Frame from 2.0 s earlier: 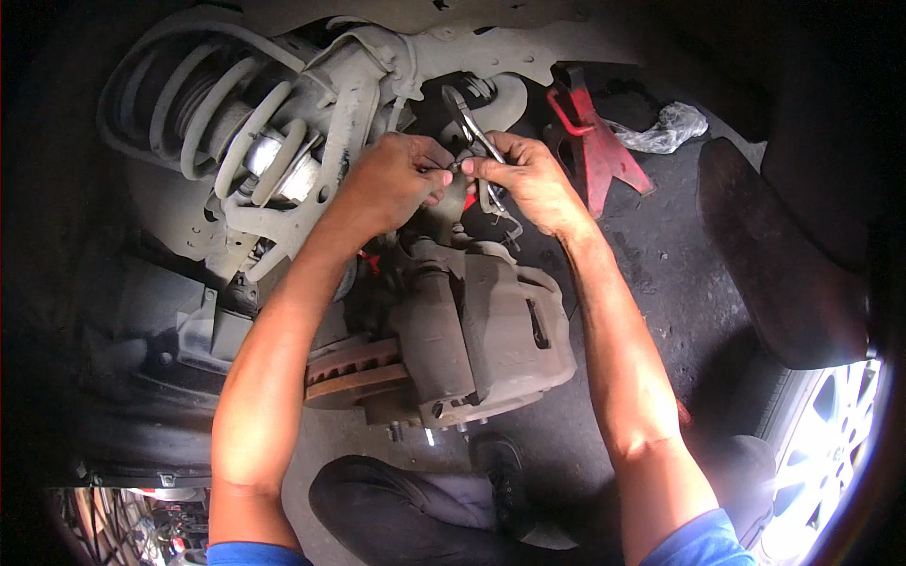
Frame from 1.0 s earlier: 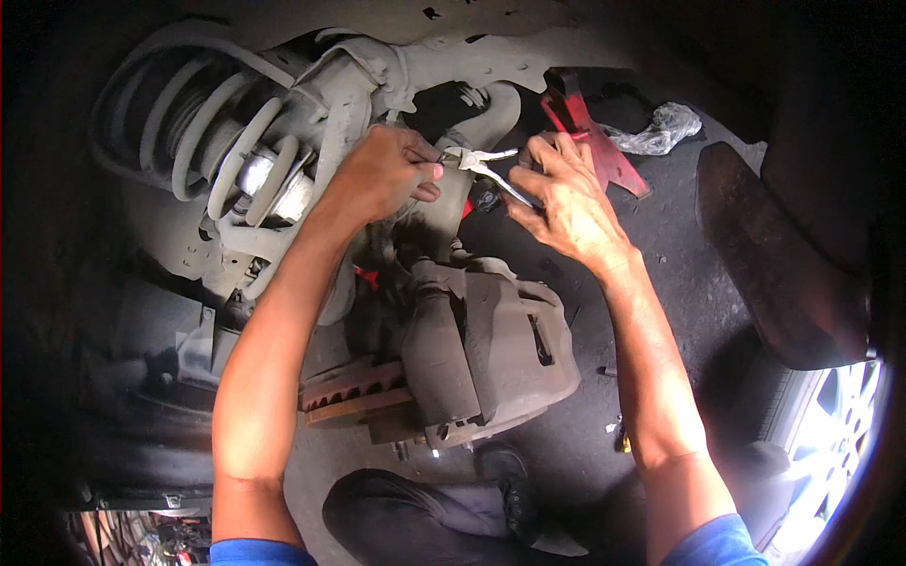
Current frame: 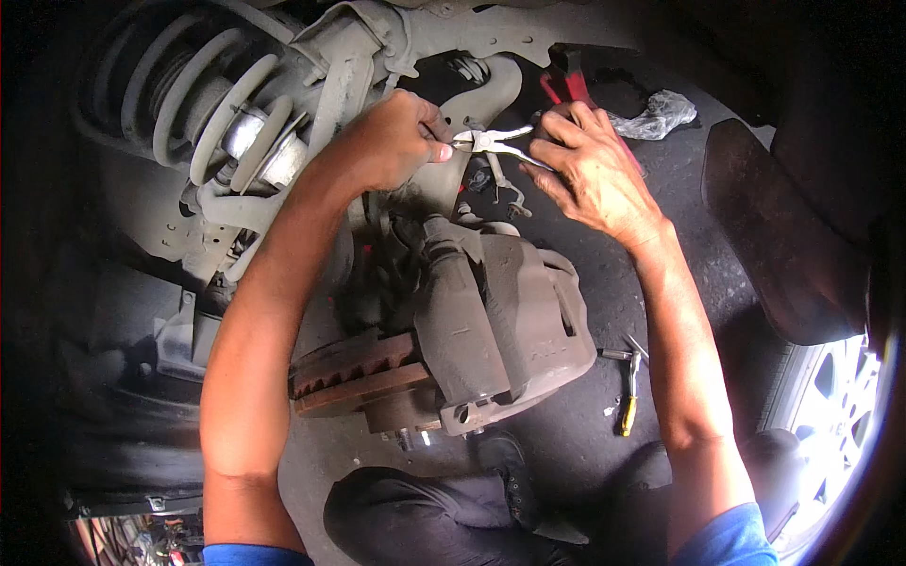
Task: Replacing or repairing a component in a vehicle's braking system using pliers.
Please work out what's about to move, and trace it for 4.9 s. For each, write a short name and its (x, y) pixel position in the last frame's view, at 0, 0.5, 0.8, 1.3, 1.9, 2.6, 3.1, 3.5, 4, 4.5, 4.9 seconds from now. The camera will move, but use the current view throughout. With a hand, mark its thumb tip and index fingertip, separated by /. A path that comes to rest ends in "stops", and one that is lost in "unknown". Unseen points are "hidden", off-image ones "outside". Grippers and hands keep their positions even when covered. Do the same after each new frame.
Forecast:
silver metal pliers: (498, 143) (498, 149) (499, 151) (501, 153) (506, 141) (508, 160) stops
small metal wire clip: (457, 146) (459, 150) (460, 152) (461, 154) (462, 148) (467, 167) stops
left hand: (447, 153)/(439, 142) (444, 157)/(437, 143) (444, 158)/(438, 145) (449, 161)/(443, 153) (452, 158)/(455, 151) (447, 173)/(452, 164) (450, 180)/(451, 168) stops
right hand: (535, 172)/(535, 152) (537, 178)/(534, 160) (538, 178)/(537, 162) (537, 185)/(535, 167) (540, 168)/(541, 146) (556, 186)/(550, 167) (562, 188)/(551, 167) (558, 188)/(552, 170) (558, 192)/(553, 174) (555, 176)/(547, 148) (564, 161)/(554, 138)

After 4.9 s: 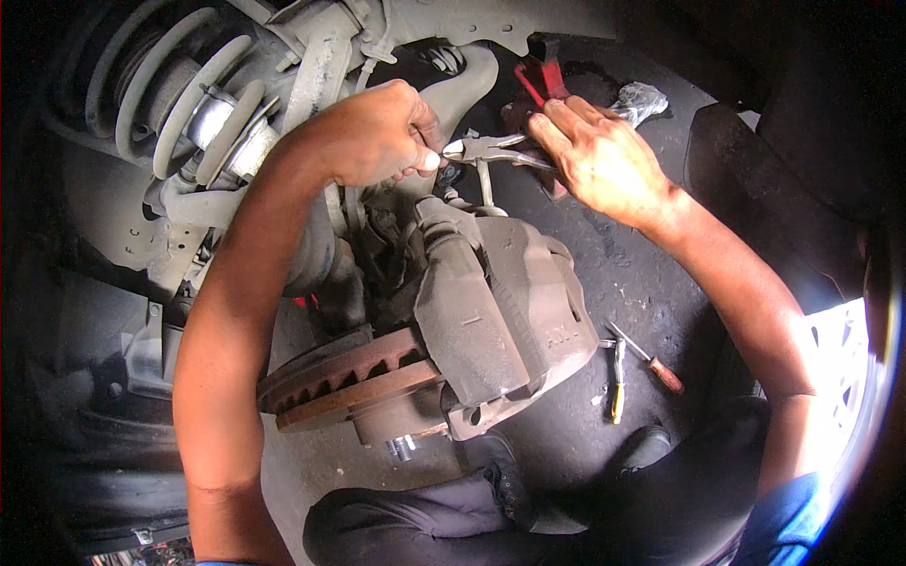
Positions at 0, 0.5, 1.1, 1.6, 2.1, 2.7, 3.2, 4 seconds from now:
silver metal pliers: (491, 150) (492, 148) (490, 145) (490, 139) (488, 138) (485, 146) (500, 127) (489, 138)
left hand: (429, 170)/(428, 154) (427, 165)/(427, 150) (423, 161)/(423, 147) (418, 151)/(422, 139) (420, 150)/(422, 142) (420, 151)/(422, 147) (420, 148)/(421, 143) (424, 159)/(425, 148)
right hand: (549, 146)/(538, 123) (546, 143)/(541, 125) (532, 147)/(544, 131) (530, 141)/(541, 124) (543, 143)/(534, 106) (534, 153)/(527, 121) (520, 148)/(529, 132) (537, 160)/(529, 138)

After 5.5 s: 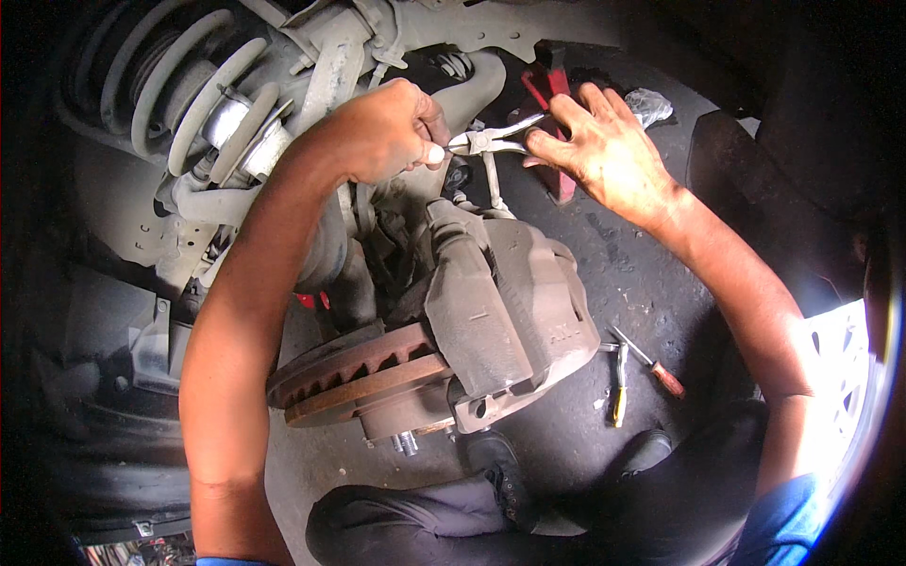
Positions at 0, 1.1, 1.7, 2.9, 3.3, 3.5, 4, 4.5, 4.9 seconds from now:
silver metal pliers: (495, 140) (499, 144) (503, 144) (498, 147) (497, 120) (501, 87) (452, 102) (433, 107) (433, 100)
small metal wire clip: (452, 149) (452, 149) (462, 146) (453, 152) (453, 154) (452, 146) (445, 135) (438, 139) (438, 132)
left hand: (432, 160)/(434, 150) (430, 159)/(433, 146) (446, 148)/(431, 140) (456, 157)/(457, 160) (451, 159)/(455, 162) (447, 153)/(450, 159) (436, 137)/(414, 128) (424, 142)/(412, 140) (418, 134)/(406, 131)
right hand: (548, 158)/(535, 138) (548, 139)/(550, 124) (534, 161)/(540, 131) (508, 157)/(527, 179) (511, 134)/(519, 170) (500, 125)/(512, 146) (456, 145)/(450, 150) (445, 141)/(443, 150) (437, 137)/(435, 146)

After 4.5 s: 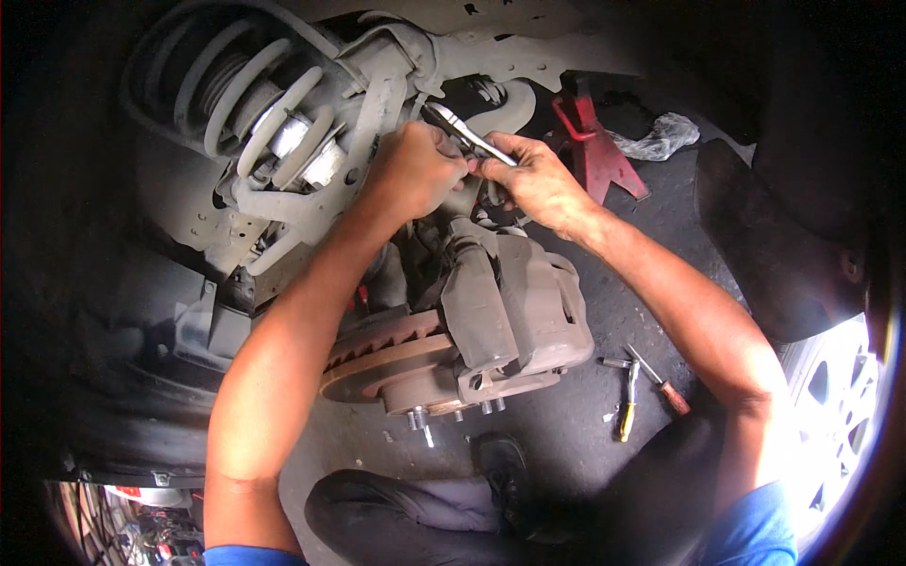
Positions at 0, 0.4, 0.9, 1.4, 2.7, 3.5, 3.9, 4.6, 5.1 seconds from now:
silver metal pliers: (466, 134) (466, 128) (488, 130) (532, 110) (520, 165) stops
small metal wire clip: (470, 161) (470, 156) (469, 160) (482, 166) (482, 174) stops
left hand: (458, 163)/(448, 160) (453, 156)/(443, 153) (460, 165)/(454, 156) (472, 177)/(463, 168) (470, 182)/(468, 175) stops
right hand: (475, 164)/(474, 172) (468, 161)/(467, 168) (480, 161)/(475, 161) (535, 138)/(561, 124) (547, 188)/(552, 167) (561, 176)/(549, 143) (554, 177)/(546, 148) (577, 174)/(545, 146) (574, 175)/(543, 147)

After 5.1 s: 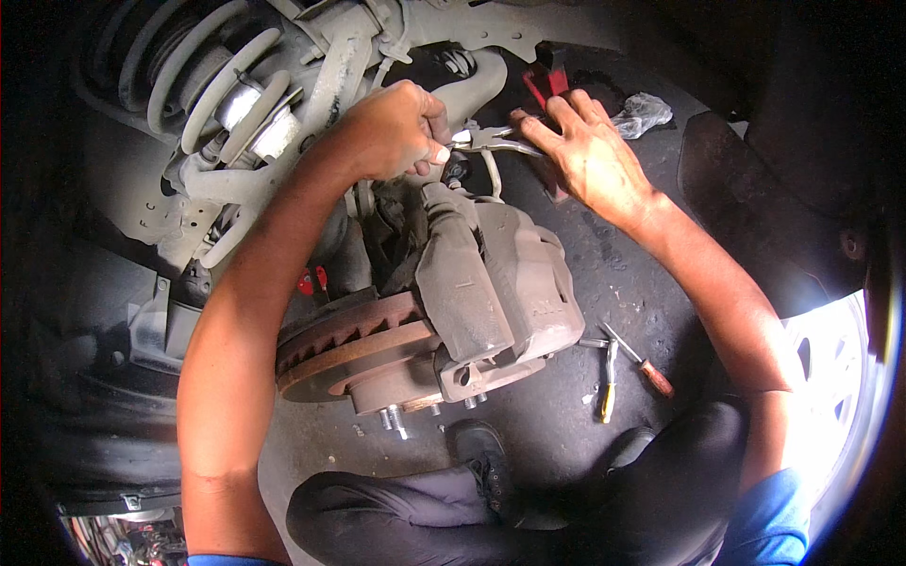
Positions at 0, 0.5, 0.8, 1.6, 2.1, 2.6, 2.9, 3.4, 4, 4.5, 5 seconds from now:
silver metal pliers: (497, 139) (494, 140) (495, 140) (496, 142) (495, 144) (496, 143) (499, 140) (478, 102) (474, 99) (459, 98) (478, 99)
left hand: (441, 158)/(439, 148) (440, 158)/(439, 147) (441, 157)/(437, 148) (436, 157)/(437, 147) (439, 157)/(437, 146) (439, 153)/(438, 144) (439, 149)/(435, 143) (445, 154)/(437, 145) (451, 132)/(443, 135) (449, 131)/(424, 112) (447, 142)/(439, 135)
right hand: (552, 145)/(519, 115) (540, 154)/(516, 120) (543, 152)/(516, 120) (546, 148)/(513, 120) (524, 152)/(531, 128) (538, 143)/(535, 130) (521, 157)/(526, 146) (470, 146)/(481, 145) (465, 142)/(469, 143) (452, 136)/(456, 140) (465, 140)/(460, 142)

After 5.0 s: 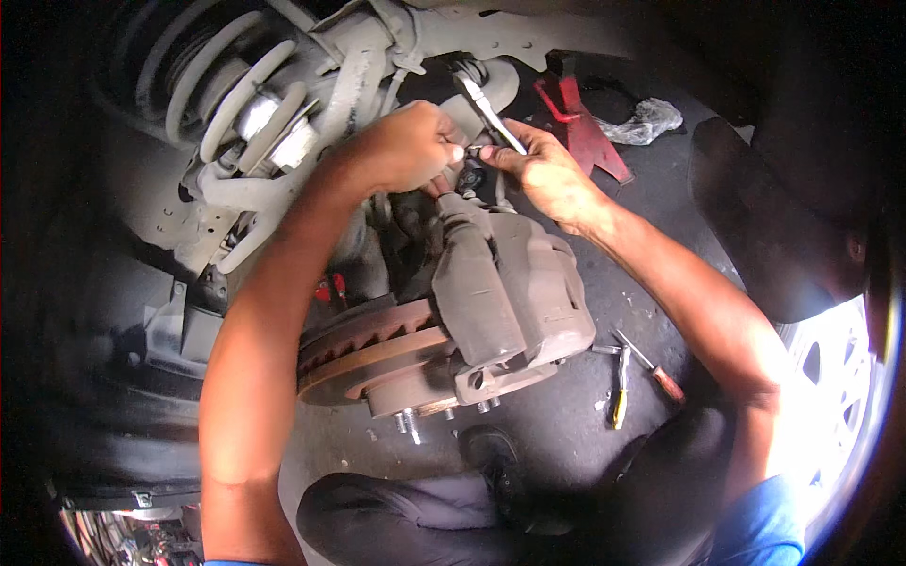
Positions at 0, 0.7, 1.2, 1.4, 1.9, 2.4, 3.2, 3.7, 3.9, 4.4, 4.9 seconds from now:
silver metal pliers: (486, 109) (482, 106) (480, 105) (472, 111) (472, 128) (492, 97) (472, 104) stops
small metal wire clip: (471, 150) (463, 150) (465, 149) (460, 153) (458, 159) (455, 132) (452, 140) stops
left hand: (456, 152)/(448, 145) (453, 158)/(446, 147) (455, 146)/(448, 148) (453, 148)/(446, 151) (453, 151)/(443, 154) (450, 130)/(438, 136) stops
right hand: (473, 149)/(468, 152) (470, 147)/(473, 152) (471, 148)/(471, 147) (468, 152)/(471, 151) (464, 164)/(468, 150) (471, 138)/(489, 143) (461, 143)/(453, 143) (459, 140)/(452, 139) (460, 143)/(451, 138) (459, 144)/(460, 151) (461, 142)/(455, 143)

